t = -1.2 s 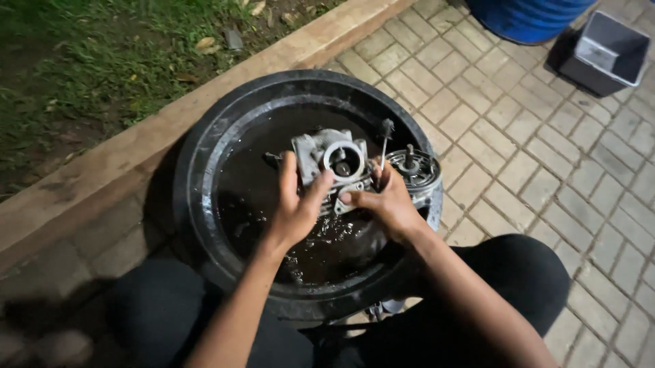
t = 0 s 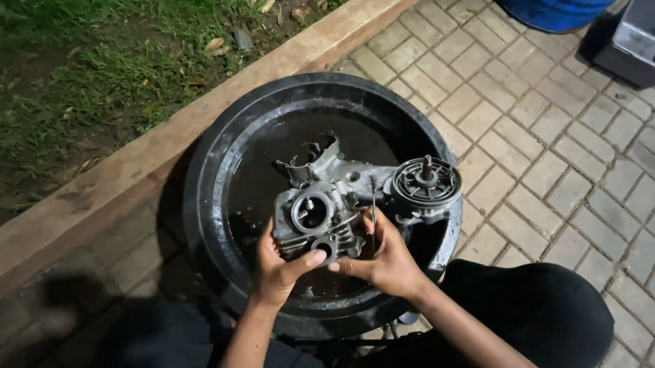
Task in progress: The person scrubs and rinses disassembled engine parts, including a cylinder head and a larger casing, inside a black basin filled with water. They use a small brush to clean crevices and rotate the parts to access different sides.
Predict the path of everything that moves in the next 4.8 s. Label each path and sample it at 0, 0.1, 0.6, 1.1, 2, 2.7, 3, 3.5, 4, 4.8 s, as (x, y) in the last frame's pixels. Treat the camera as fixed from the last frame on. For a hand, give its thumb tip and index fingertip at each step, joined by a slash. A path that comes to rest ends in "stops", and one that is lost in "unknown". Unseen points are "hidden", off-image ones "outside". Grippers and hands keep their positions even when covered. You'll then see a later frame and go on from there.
silver cylinder head: (316, 222) (315, 223) (312, 227) (305, 227) (279, 219) (272, 223) (271, 225) (273, 227) (280, 230) (329, 241)
small cleaning brush: (374, 204) (372, 206) (371, 223) (363, 208) (313, 240) (327, 232) (325, 233) (329, 224) (348, 212) (378, 217)
left hand: (322, 251)/(304, 206) (321, 252)/(304, 208) (315, 252)/(295, 207) (307, 252)/(290, 214) (285, 234)/(245, 219) (289, 235)/(261, 221) (291, 236)/(263, 222) (293, 238)/(267, 223) (299, 241)/(273, 224) (335, 283)/(317, 260)
right hand: (328, 263)/(338, 205) (327, 268)/(339, 208) (322, 275)/(343, 225) (363, 232)/(358, 216) (350, 258)/(327, 240) (340, 254)/(340, 254) (339, 250)/(337, 253) (336, 237)/(341, 252) (332, 232)/(346, 235) (331, 278)/(364, 223)

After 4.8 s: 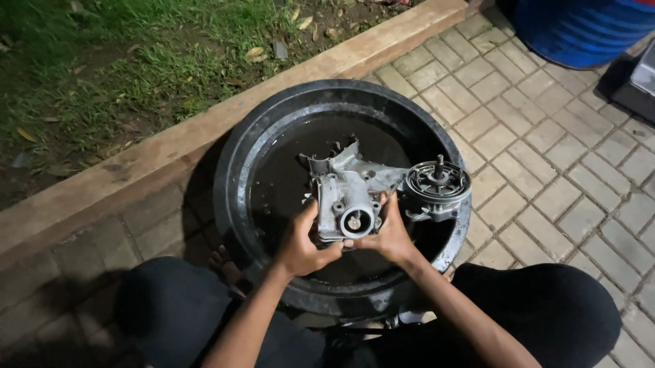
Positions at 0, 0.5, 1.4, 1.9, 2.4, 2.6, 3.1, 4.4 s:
silver cylinder head: (346, 208) (339, 215) (326, 220) (320, 218) (323, 223) (320, 224) (312, 225) (309, 231)
small cleaning brush: (391, 193) (384, 214) (383, 232) (380, 193) (381, 192) (383, 196) (381, 195) (350, 219)
left hand: (348, 241)/(334, 219) (310, 209)/(314, 200) (318, 230)/(307, 201) (278, 219)/(292, 206) (280, 208)/(302, 198) (277, 208)/(296, 198) (263, 214)/(281, 199) (295, 246)/(287, 224)
right hand: (343, 244)/(378, 199) (342, 250)/(380, 215) (354, 245)/(386, 227) (356, 246)/(371, 202) (354, 238)/(373, 211) (355, 247)/(377, 212) (348, 252)/(376, 210) (359, 226)/(362, 231)

